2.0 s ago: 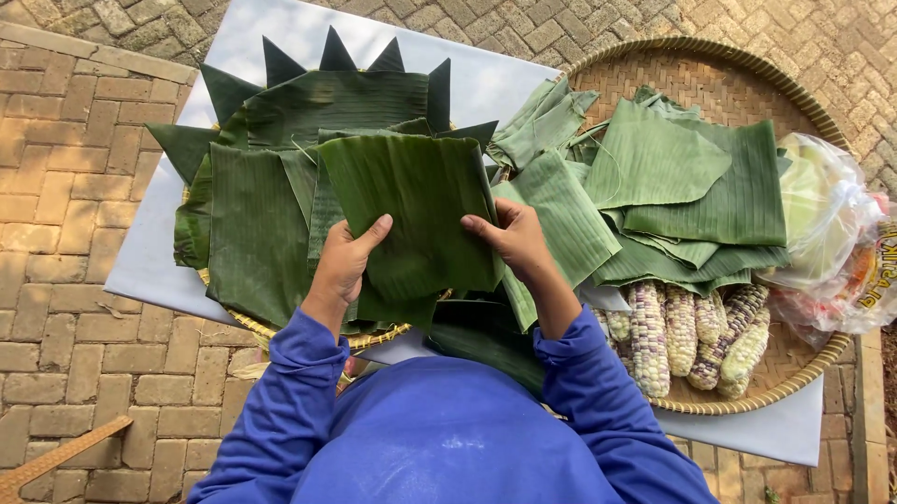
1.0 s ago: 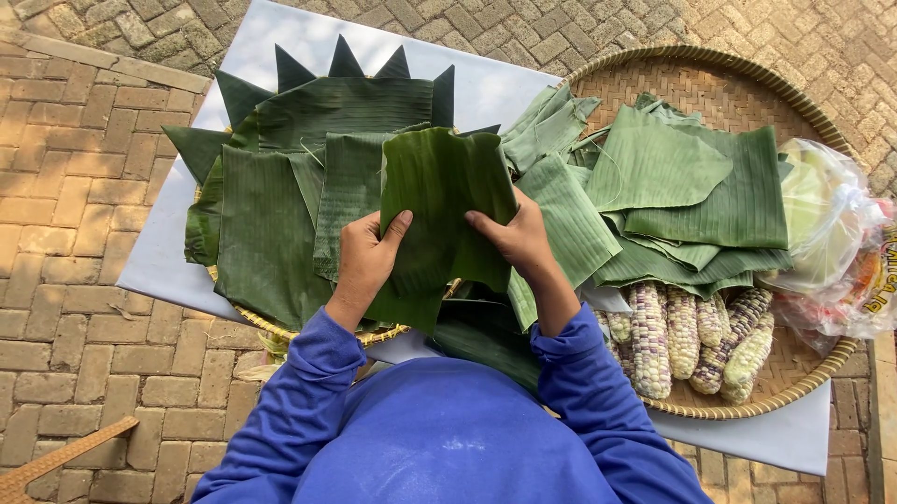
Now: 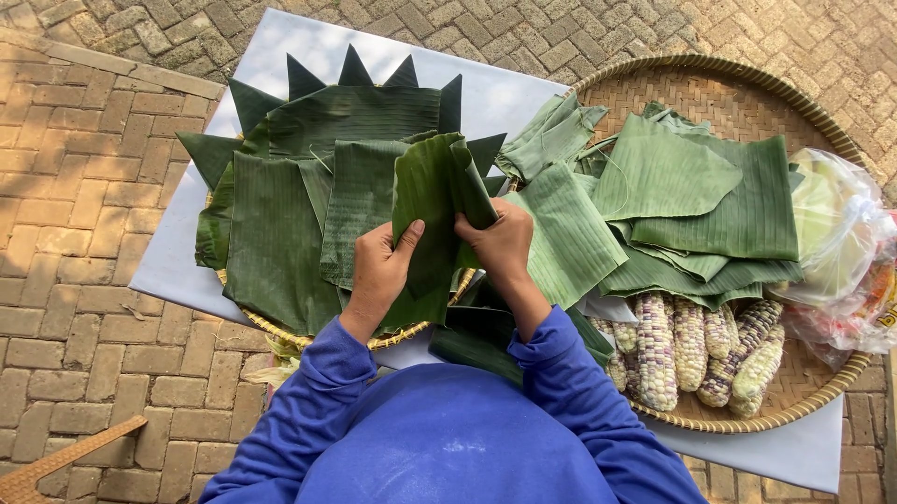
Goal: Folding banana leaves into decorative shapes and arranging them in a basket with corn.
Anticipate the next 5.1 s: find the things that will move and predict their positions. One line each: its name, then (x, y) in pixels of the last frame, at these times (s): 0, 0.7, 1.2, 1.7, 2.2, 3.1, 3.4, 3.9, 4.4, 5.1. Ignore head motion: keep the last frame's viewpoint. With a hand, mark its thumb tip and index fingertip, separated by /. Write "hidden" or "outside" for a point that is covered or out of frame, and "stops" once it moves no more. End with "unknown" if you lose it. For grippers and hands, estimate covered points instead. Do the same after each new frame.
banana leaf piece: (451, 196) (576, 193) (469, 235) (409, 234) (411, 231) (432, 233) (423, 238) (429, 247) (401, 237) (423, 226)
banana leaf piece: (416, 273) (365, 222) (328, 240) stops
left hand: (420, 223)/(411, 248) (345, 226)/(344, 224) (441, 241)/(445, 230) (412, 224)/(414, 215) (375, 232)/(388, 218) (419, 254)/(424, 222) (409, 255)/(416, 228) (411, 250)/(426, 236) (396, 237)/(419, 230) (438, 260)/(452, 240)
right hand: (457, 215)/(467, 215) (565, 179)/(578, 178) (491, 221)/(489, 197) (454, 252)/(455, 249) (402, 317)/(410, 266) (473, 262)/(473, 232) (473, 263)/(478, 254) (475, 251)/(475, 234) (452, 306)/(431, 297) (470, 238)/(487, 238)

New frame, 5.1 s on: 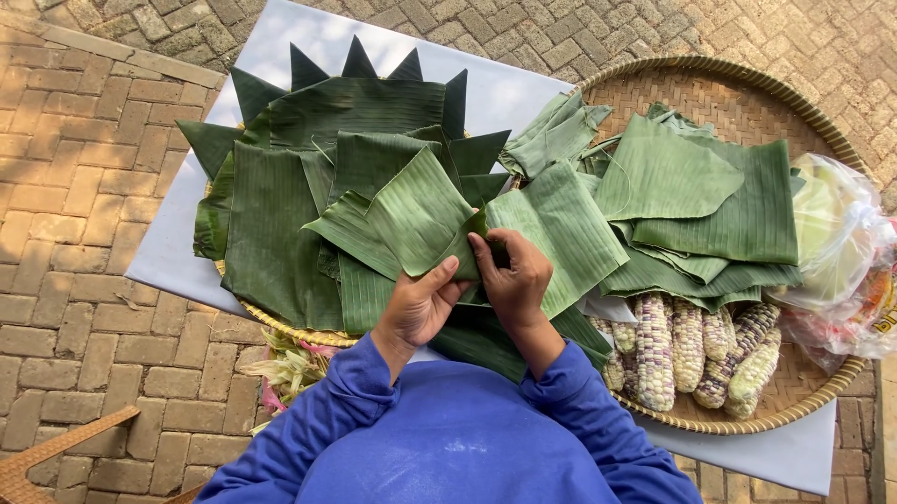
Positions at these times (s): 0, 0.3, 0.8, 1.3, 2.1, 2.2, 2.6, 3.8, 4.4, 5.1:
banana leaf piece: (428, 221) (427, 218) (465, 235) (459, 239) (452, 238) (468, 251) (458, 244) (465, 275) (461, 285) (445, 282)
left hand: (442, 256)/(456, 236) (429, 248)/(436, 226) (430, 249)/(440, 241) (407, 241)/(409, 229) (384, 234)/(383, 221) (406, 244)/(405, 211) (421, 252)/(425, 234) (415, 240)/(442, 227) (422, 246)/(440, 237) (419, 232)/(420, 224)
right hand: (474, 235)/(492, 235) (478, 263)/(480, 259) (472, 266)/(475, 254) (459, 275)/(457, 253) (459, 278)/(464, 274) (464, 271)/(466, 260) (467, 279)/(463, 255) (471, 277)/(474, 245) (472, 285)/(475, 287) (493, 278)/(460, 247)

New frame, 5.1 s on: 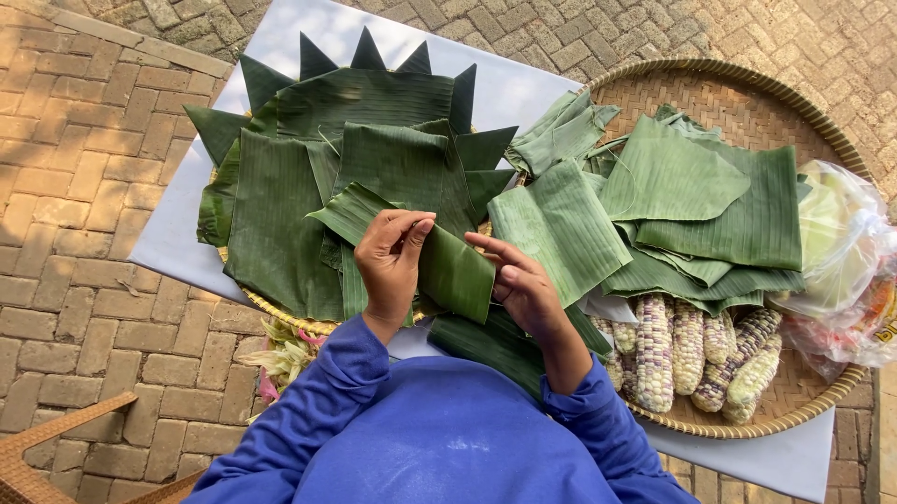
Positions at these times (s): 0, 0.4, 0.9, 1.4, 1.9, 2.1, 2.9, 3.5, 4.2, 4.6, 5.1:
banana leaf piece: (454, 273) (453, 270) (458, 280) (446, 272) (439, 248) (441, 251) (435, 254) (506, 274) (560, 292) (530, 292) (521, 267)
left hand: (430, 222)/(431, 214) (444, 237)/(443, 225) (445, 239)/(439, 248) (422, 224)/(426, 234) (427, 226)/(415, 197) (424, 224)/(423, 200) (416, 228)/(434, 216) (506, 253)/(506, 243) (555, 254)/(555, 253) (526, 254)/(520, 250) (517, 226)/(506, 229)
right hand: (502, 271)/(470, 238) (478, 264)/(463, 252) (473, 265)/(458, 250) (459, 270)/(463, 212) (466, 257)/(479, 221) (475, 250)/(474, 238) (453, 255)/(456, 226) (523, 268)/(529, 252) (583, 292)/(593, 270) (543, 308)/(550, 272) (647, 300)/(648, 284)

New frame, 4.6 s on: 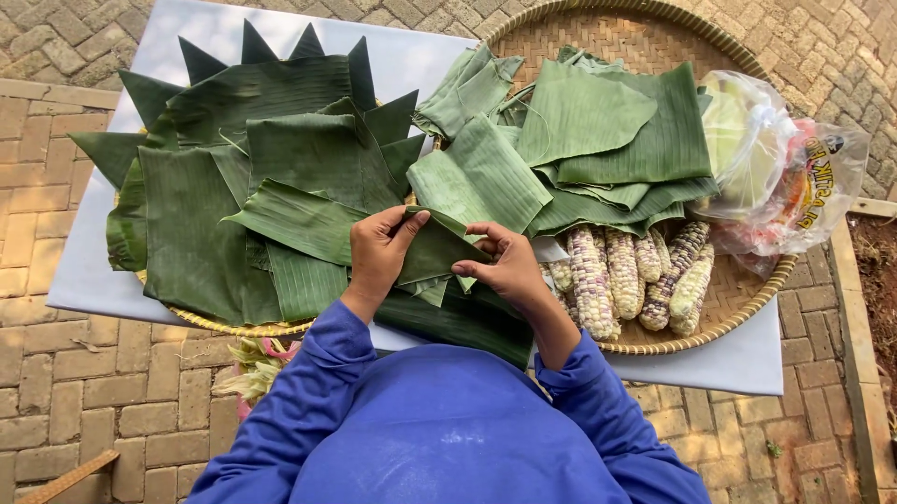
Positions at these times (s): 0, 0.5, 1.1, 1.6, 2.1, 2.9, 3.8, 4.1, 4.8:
banana leaf piece: (439, 252) (429, 232) (475, 202) stops
bunch of purple and white corn cobs: (681, 280) (681, 280) (674, 258) (692, 265) (752, 250) (375, 241) (102, 326) (167, 291) (250, 262)
left hand: (425, 215)/(421, 213) (420, 191)/(413, 197) (543, 229)/(565, 200) (527, 232)/(546, 217) (558, 251)/(572, 225) (359, 252)/(384, 190) (87, 366)/(98, 281) (148, 335)/(161, 254) (237, 292)/(256, 219)
right hand: (458, 266)/(462, 231) (550, 237)/(551, 222) (647, 267)/(704, 229) (668, 284)/(739, 244) (757, 300)/(767, 225) (547, 266)/(579, 208) (607, 314)/(659, 285) (596, 319)/(664, 265) (601, 291)/(661, 252)

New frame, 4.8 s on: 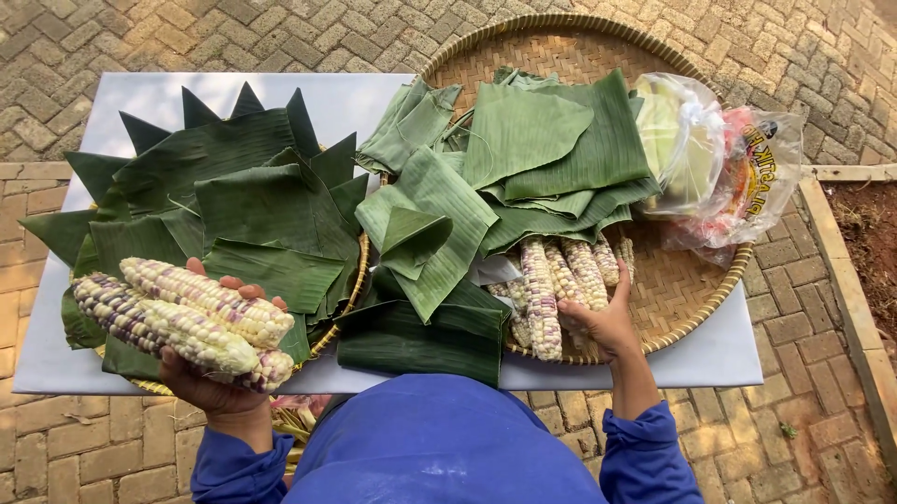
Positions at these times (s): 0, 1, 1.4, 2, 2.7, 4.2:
bunch of purple and white corn cobs: (186, 322) (333, 296) (420, 273) (595, 281) (591, 277) (559, 254)
bunch of pale speckled corn cobs: (568, 287) (625, 305) (652, 302) (643, 284) (654, 285) (654, 285)
small pale corn cob: (513, 305) (513, 305) (513, 305) (513, 305) (513, 305) (486, 285)
left hand: (166, 358)/(193, 277) (314, 314)/(356, 250) (408, 282)/(445, 236) (612, 280)/(598, 279) (560, 272)/(574, 265) (509, 270)/(509, 261)
right hand: (564, 304)/(622, 258) (662, 360)/(663, 303) (690, 372)/(688, 310) (642, 323)/(691, 284) (616, 307)/(654, 281) (537, 283)/(586, 221)

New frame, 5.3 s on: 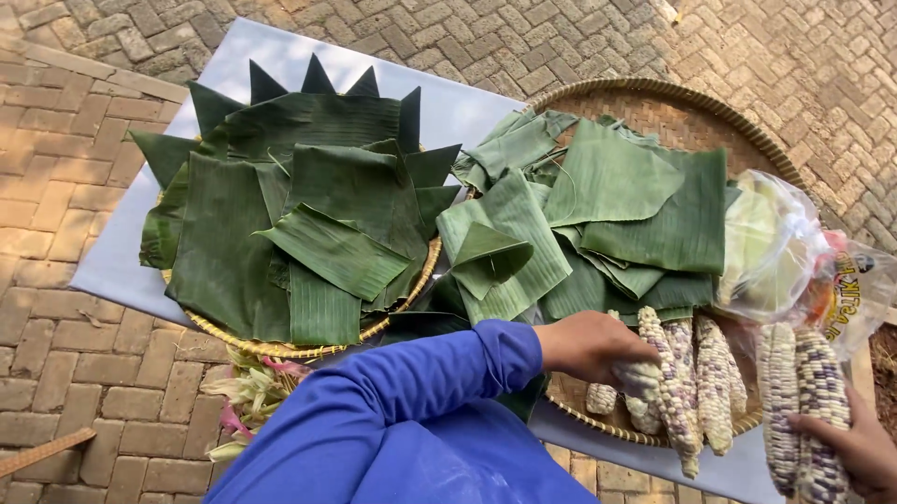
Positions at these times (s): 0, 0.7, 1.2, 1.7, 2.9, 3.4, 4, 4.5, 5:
banana leaf piece: (336, 252) (336, 252) (336, 252) (336, 252) (336, 252) (336, 252) (332, 253) (299, 237) (369, 276)
bunch of purple and white corn cobs: (802, 409) (754, 416) (786, 414) stops
left hand: (627, 389)/(657, 368) (753, 447)/(766, 449) (715, 419)/(771, 416) (676, 421)/(747, 414) (501, 295)/(532, 233) (109, 271)/(58, 233) (315, 285)/(309, 261) (298, 244)/(325, 229) (335, 269)/(355, 249)
right hand: (789, 420)/(809, 383) (791, 415)/(793, 401) (767, 433)/(774, 408) (714, 425)/(747, 406) (613, 427)/(643, 411) (797, 482)/(858, 494) (380, 266)/(378, 249) (349, 289)/(334, 269) (398, 280)/(397, 267)

